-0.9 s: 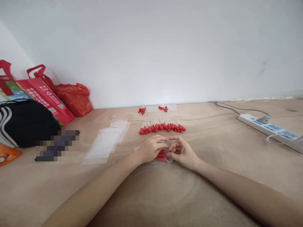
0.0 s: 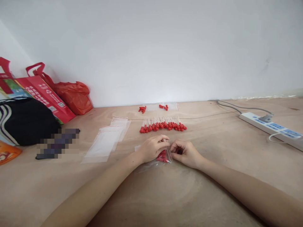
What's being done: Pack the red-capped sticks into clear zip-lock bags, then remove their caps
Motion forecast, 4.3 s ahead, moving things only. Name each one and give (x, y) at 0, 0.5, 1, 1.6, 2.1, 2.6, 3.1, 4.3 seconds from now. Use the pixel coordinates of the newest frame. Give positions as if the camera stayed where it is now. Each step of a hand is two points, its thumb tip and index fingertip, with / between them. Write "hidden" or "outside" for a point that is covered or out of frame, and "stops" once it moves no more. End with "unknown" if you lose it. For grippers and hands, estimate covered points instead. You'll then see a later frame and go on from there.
clear zip-lock bag: (157, 156) (158, 158) (157, 160) (161, 152) (160, 151) (160, 151) stops
small bunch of red-capped sticks: hidden hidden hidden hidden hidden (164, 147) (171, 142) (187, 127)
left hand: (166, 147)/(169, 148) (166, 150)/(167, 153) (169, 153)/(163, 156) (161, 146)/(165, 141) (155, 157)/(157, 144) (156, 157)/(157, 143) (156, 157)/(156, 144) (156, 157)/(157, 146)
right hand: (172, 155)/(172, 153) (173, 153)/(172, 157) (171, 154)/(174, 159) (173, 147)/(168, 151) (167, 155)/(165, 141) (165, 153)/(167, 148) (172, 145)/(171, 143) (194, 131)/(186, 127)

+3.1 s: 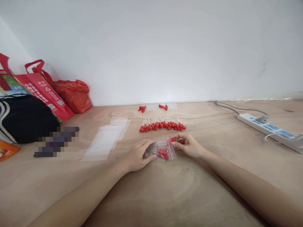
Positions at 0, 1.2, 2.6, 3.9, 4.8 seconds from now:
small bunch of red-capped sticks: (171, 141) (186, 127) hidden hidden hidden
small bunch of red-capped sticks: hidden hidden (161, 153) (160, 154) (172, 141)
right hand: (171, 144)/(170, 142) (193, 130)/(185, 127) (184, 134)/(184, 133) (166, 164)/(166, 154) (174, 144)/(174, 141)

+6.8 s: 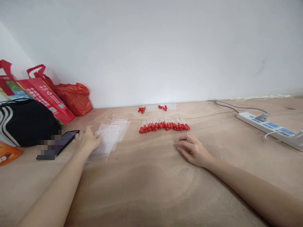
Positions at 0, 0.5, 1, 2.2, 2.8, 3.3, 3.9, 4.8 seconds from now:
clear zip-lock bag: (106, 137) (103, 143) stops
clear stick: hidden hidden hidden (163, 134) (164, 140) (163, 142) (163, 143) (173, 131)
red cap: hidden hidden hidden (154, 138) (157, 140) (157, 141) (158, 143) (150, 140)
left hand: (102, 133)/(93, 128) (116, 134)/(114, 129) (124, 131)/(124, 127) (148, 141)/(150, 141) (159, 146)/(161, 138) (159, 143)/(161, 141) (158, 144)/(161, 145) (147, 139)/(149, 140)
right hand: (181, 149)/(176, 146) (180, 149)/(175, 147) (179, 149)/(175, 147) (172, 144)/(169, 132) (166, 141)/(164, 141) (164, 142)/(162, 141) (165, 144)/(165, 145) (178, 136)/(171, 133)

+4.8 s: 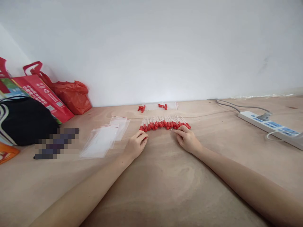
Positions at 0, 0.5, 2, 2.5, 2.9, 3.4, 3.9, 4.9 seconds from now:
clear stick: (173, 131) hidden hidden (167, 138) stops
clear stick: hidden hidden hidden (149, 123) (164, 131) (166, 145) (165, 149) (171, 133)
red cap: hidden hidden hidden (141, 130) (152, 137) (157, 145) (159, 149) (144, 135)
left hand: (147, 138)/(149, 139) (149, 139)/(149, 135) (153, 125)/(152, 125) (145, 130)/(145, 128) (150, 141)/(151, 138) (159, 148)/(161, 142) (159, 150)/(160, 151) (146, 137)/(143, 135)
right hand: (178, 135)/(171, 132) (173, 140)/(171, 141) (164, 142)/(163, 139) (164, 144)/(163, 142) (173, 139)/(175, 129) (171, 147)/(168, 145) (170, 151)/(169, 151) (175, 138)/(171, 136)

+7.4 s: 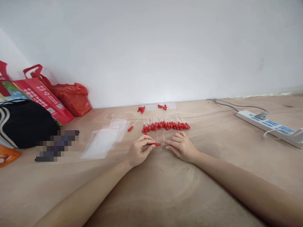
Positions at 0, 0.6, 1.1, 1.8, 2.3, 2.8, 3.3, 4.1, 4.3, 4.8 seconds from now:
clear stick: (164, 144) (161, 149) (170, 134) (162, 137) stops
red cap: (157, 144) (155, 150) (133, 133) (142, 136) (142, 136) (142, 136) hidden hidden hidden hidden
clear stick: (136, 122) (136, 122) (136, 122) (136, 122) (135, 122) (136, 115) (165, 146) (164, 149) (164, 149) (168, 145)
red cap: (130, 129) (130, 129) (130, 129) (130, 129) (130, 127) (129, 123) (159, 147) (159, 150) (159, 150) (147, 141)
left hand: (154, 145)/(157, 143) (153, 149)/(154, 150) (136, 135)/(135, 132) (140, 133)/(139, 135) (132, 127)/(128, 127) (130, 124)/(129, 122) (157, 148)/(158, 149) (158, 150)/(158, 152) (157, 150)/(159, 151) (147, 144)/(151, 143)
right hand: (167, 148)/(163, 143) (171, 149)/(169, 149) (173, 138)/(169, 136) (161, 142)/(163, 139) (170, 143)/(167, 141) (167, 143)/(165, 144) (168, 150)/(165, 143) (169, 149)/(168, 148) (169, 149)/(169, 150) (173, 147)/(172, 147)

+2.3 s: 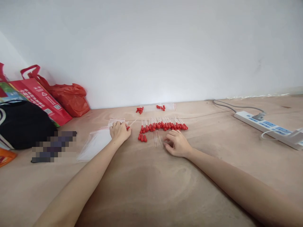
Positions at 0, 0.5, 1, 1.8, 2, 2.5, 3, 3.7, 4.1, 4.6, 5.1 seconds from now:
clear stick: (133, 123) (134, 116) (162, 148) (161, 150) (161, 151) (165, 146) (165, 135) (159, 138) stops
red cap: (128, 128) (127, 124) (156, 148) (157, 151) (156, 152) (145, 142) (137, 135) (136, 138) (138, 139) hidden hidden
red-capped stick: hidden hidden hidden hidden hidden hidden hidden hidden (141, 129) (139, 121) (158, 145)
left hand: (131, 128)/(127, 128) (128, 125)/(127, 123) (155, 149)/(156, 150) (156, 152)/(156, 153) (155, 151)/(157, 153) (145, 145)/(148, 145) (141, 135)/(140, 132) (144, 135)/(143, 132) (143, 127)/(140, 130) (137, 124)/(137, 128) (150, 146)/(150, 146)
right hand: (167, 144)/(165, 143) (165, 145)/(163, 145) (166, 151)/(163, 144) (166, 150)/(166, 150) (166, 151)/(167, 151) (170, 148)/(170, 148) (169, 138)/(167, 138) (158, 145)/(160, 139) (161, 141)/(161, 139) (162, 140)/(162, 138) (170, 151)/(167, 137)

